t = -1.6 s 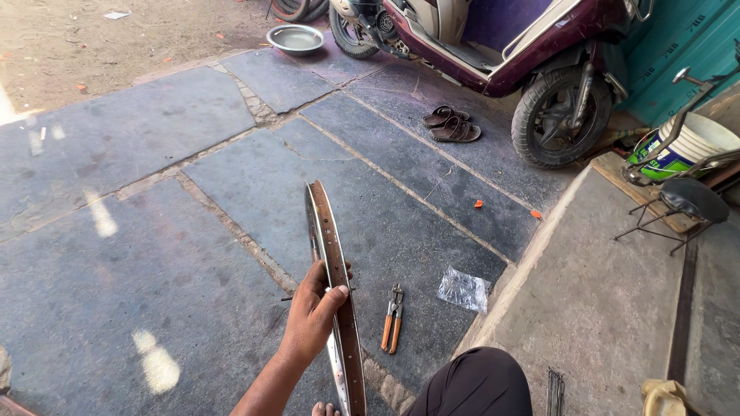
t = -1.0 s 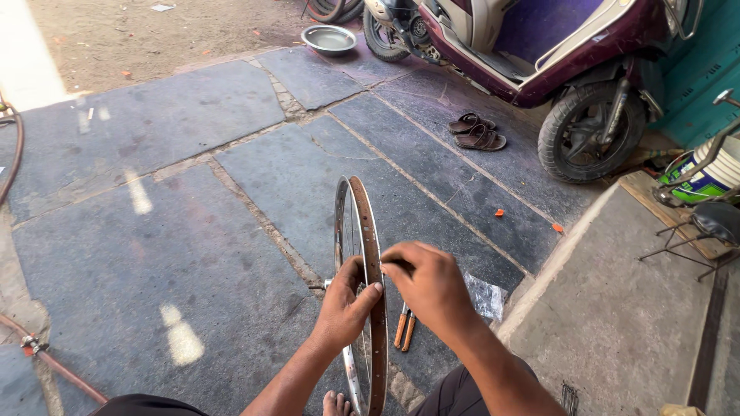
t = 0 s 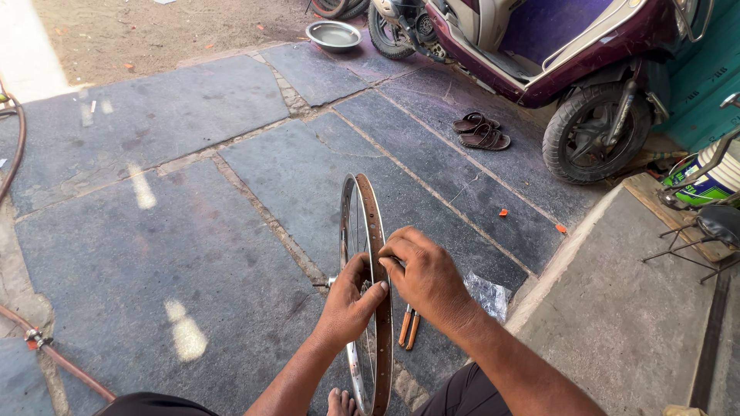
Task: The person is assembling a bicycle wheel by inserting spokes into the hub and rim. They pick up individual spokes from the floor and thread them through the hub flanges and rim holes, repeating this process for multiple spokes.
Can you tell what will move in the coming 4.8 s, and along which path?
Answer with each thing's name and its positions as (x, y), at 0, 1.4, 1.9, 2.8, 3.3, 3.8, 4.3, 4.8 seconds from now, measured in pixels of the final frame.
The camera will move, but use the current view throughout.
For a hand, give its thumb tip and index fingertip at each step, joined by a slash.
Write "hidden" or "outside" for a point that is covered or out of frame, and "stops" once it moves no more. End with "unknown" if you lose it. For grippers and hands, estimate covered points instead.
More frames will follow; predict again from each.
bicycle wheel rim with hub: (365, 295) (367, 297) (367, 292) (366, 290) (367, 283) (367, 282) (370, 279) (376, 276)
left hand: (385, 285)/(382, 262) (370, 277)/(386, 269) (382, 276)/(388, 275) (376, 271)/(381, 264) (381, 275)/(394, 269) (380, 271)/(392, 261) (379, 266)/(389, 257) (376, 269)/(387, 258)
right hand: (383, 261)/(388, 256) (383, 278)/(385, 266) (377, 281)/(382, 265) (375, 276)/(379, 259) (383, 286)/(379, 270) (384, 277)/(378, 263) (385, 271)/(384, 258) (383, 268)/(383, 257)

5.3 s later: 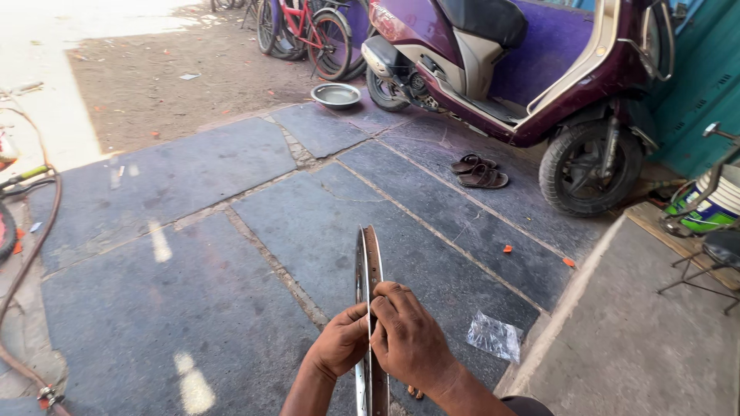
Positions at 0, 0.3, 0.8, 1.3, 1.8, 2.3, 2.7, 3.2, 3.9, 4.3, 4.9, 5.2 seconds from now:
bicycle wheel rim with hub: (371, 324) (373, 325) (356, 338) (369, 330) (371, 331) (376, 335) (358, 356) (402, 377) (411, 374) (412, 377) (429, 376) (424, 373)
bunch of metal spokes: hidden hidden outside outside outside outside (569, 391) (429, 290) (542, 397) (549, 400) (501, 320) (479, 318)
left hand: (372, 316)/(385, 307) (374, 317)/(387, 308) (369, 317)/(352, 309) (366, 318)/(359, 302) (366, 323)/(360, 307) (375, 326)/(368, 313) (328, 314)/(349, 324) (383, 362)/(386, 369) (453, 386)/(428, 368) (432, 387)/(411, 370) (466, 362)/(468, 375) (449, 349)/(444, 355)
right hand: (375, 321)/(375, 306) (378, 321)/(381, 306) outside outside outside outside outside/(565, 415) (428, 337)/(456, 311) outside outside/(576, 413) (478, 346)/(463, 341) (479, 346)/(468, 337)

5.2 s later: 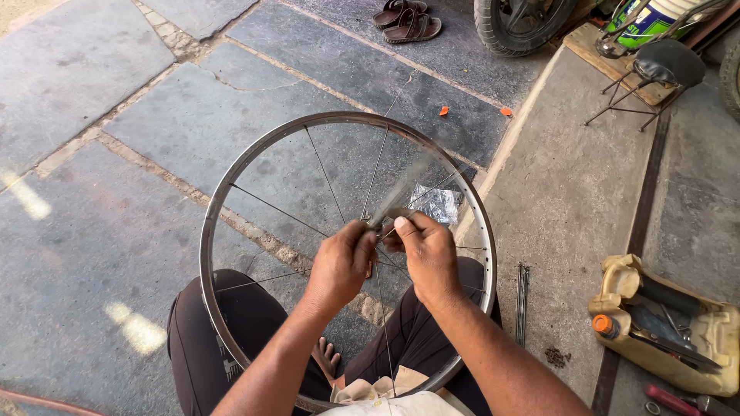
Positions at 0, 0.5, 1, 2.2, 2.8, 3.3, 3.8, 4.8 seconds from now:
bunch of metal spokes: (399, 192) (352, 165) (369, 169) (340, 161) (349, 163) (398, 194) (353, 173) (348, 164)
left hand: (369, 232)/(367, 237) (345, 217)/(349, 219) (357, 222)/(363, 222) (335, 217)/(340, 223) (341, 220)/(345, 227) (371, 237)/(374, 241) (345, 220)/(352, 217) (342, 220)/(348, 215)
right hand: (401, 220)/(391, 214) (398, 230)/(402, 225) (397, 248)/(400, 236) (411, 223)/(410, 221) (408, 226)/(406, 223) (412, 228)/(409, 220) (432, 213)/(428, 213) (396, 234)/(396, 225)

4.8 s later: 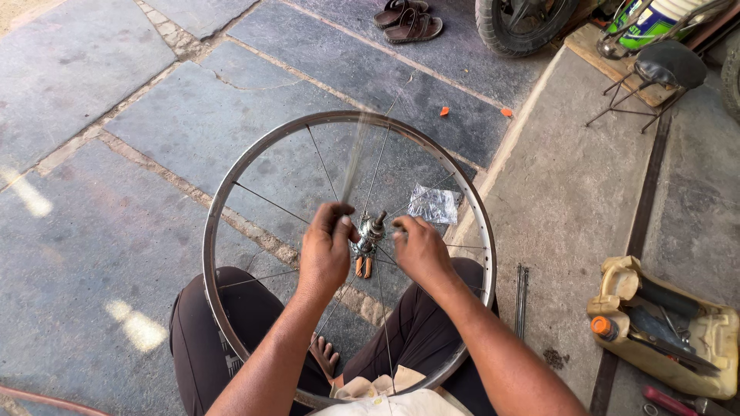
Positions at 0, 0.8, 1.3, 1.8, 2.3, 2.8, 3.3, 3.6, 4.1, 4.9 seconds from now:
bunch of metal spokes: (353, 164) (335, 157) (354, 166) (351, 155) (349, 157) (368, 175) (334, 161) (368, 175) (324, 158) (335, 154)
left hand: (346, 219)/(352, 214) (330, 212)/(339, 205) (348, 218)/(355, 214) (340, 213)/(347, 202) (339, 215)/(346, 209) (348, 218)/(354, 212) (325, 212)/(334, 204) (344, 217)/(351, 215) (316, 211)/(324, 201) (324, 215)/(328, 203)
right hand: (399, 234)/(399, 225) (395, 229)/(393, 224) (382, 248)/(388, 240) (384, 224)/(386, 222) (368, 241)/(378, 233) (387, 202)/(387, 201) (358, 227)/(361, 220) (372, 195)/(367, 188) (351, 209)/(355, 207) (362, 216)/(368, 206)

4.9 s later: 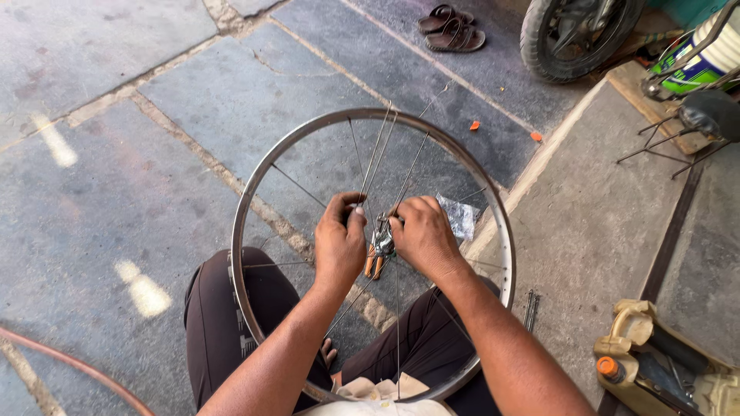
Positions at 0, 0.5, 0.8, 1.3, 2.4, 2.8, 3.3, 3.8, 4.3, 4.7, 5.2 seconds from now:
bicycle wheel rim with hub: (372, 257) (365, 249) (366, 249) (381, 256) (382, 253) (380, 243) (379, 239) (380, 227) (371, 231) (366, 229) (363, 178)
bunch of metal spokes: (377, 153) (411, 167) (431, 183) (405, 165) (413, 173) (405, 169) hidden hidden hidden hidden hidden
left hand: (356, 211)/(361, 199) (382, 222)/(391, 218) (395, 230)/(405, 228) (394, 220)/(401, 219) (394, 224)/(399, 227) (391, 224)/(395, 228) (396, 227)/(399, 228) (435, 257)/(431, 229) (436, 256)/(436, 235) (424, 246)/(426, 220) (309, 232)/(300, 205)
right hand: (391, 217)/(398, 209) (441, 185)/(432, 194) (456, 191)/(451, 193) (437, 206)/(431, 208) (426, 223)/(427, 217) (427, 231)/(429, 223) (434, 220)/(430, 209) (551, 262)/(563, 262) (534, 300)/(538, 308) (507, 235)/(502, 229) (452, 221)/(465, 195)

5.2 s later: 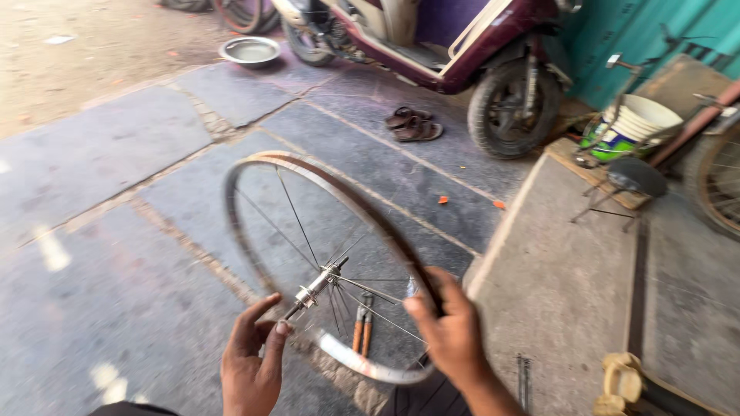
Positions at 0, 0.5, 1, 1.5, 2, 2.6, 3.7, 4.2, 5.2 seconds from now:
bicycle wheel rim with hub: (333, 268) (307, 297) (295, 302) (292, 302) (301, 317) (311, 350) (306, 351) (298, 350) (317, 349)
left hand: (283, 325)/(275, 300) (270, 359)/(265, 337) (294, 357)/(274, 321) (280, 363)/(272, 318) (299, 313)/(290, 288) (306, 295)/(308, 292) (303, 262)/(299, 259) (284, 271)/(306, 266) (312, 359)/(323, 335)
right hand: (412, 301)/(421, 276) (327, 326)/(342, 303) (331, 344)/(340, 323) (311, 332)/(318, 324) (326, 299)/(320, 304) (338, 315)/(346, 311) (304, 312)/(305, 308) (331, 316)/(339, 321) (322, 310)/(322, 309)

